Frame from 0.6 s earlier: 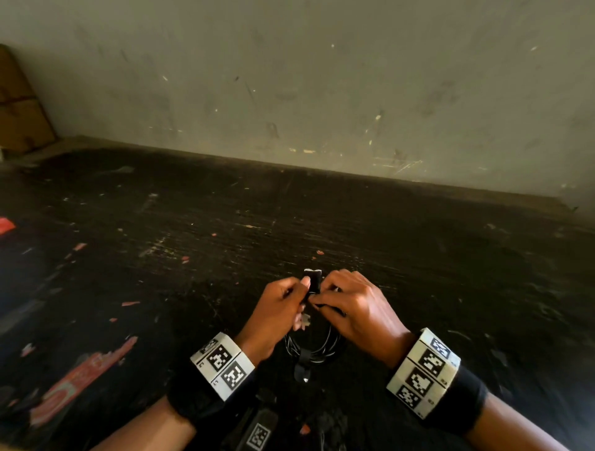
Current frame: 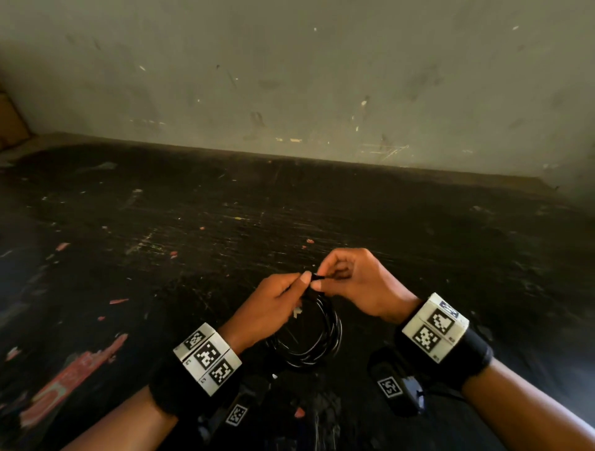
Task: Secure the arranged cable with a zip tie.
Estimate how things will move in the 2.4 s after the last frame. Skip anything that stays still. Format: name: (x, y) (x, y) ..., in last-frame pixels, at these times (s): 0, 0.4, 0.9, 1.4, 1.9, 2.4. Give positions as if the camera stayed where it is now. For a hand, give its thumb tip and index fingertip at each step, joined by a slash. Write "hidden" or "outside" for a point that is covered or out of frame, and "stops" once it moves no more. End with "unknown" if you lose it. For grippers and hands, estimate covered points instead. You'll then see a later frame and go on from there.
coiled black cable: (305, 325) (319, 330) (335, 329) (338, 326) (357, 322) (359, 353)
left hand: (308, 273)/(316, 296) (324, 277)/(321, 298) (343, 276)/(338, 295) (347, 277)/(343, 297) (325, 318)/(329, 311) (325, 343)/(323, 339)
right hand: (313, 285)/(315, 277) (334, 291)/(330, 282) (361, 300)/(359, 295) (360, 290)/(357, 286) (393, 311)/(392, 304) (392, 352)/(393, 348)

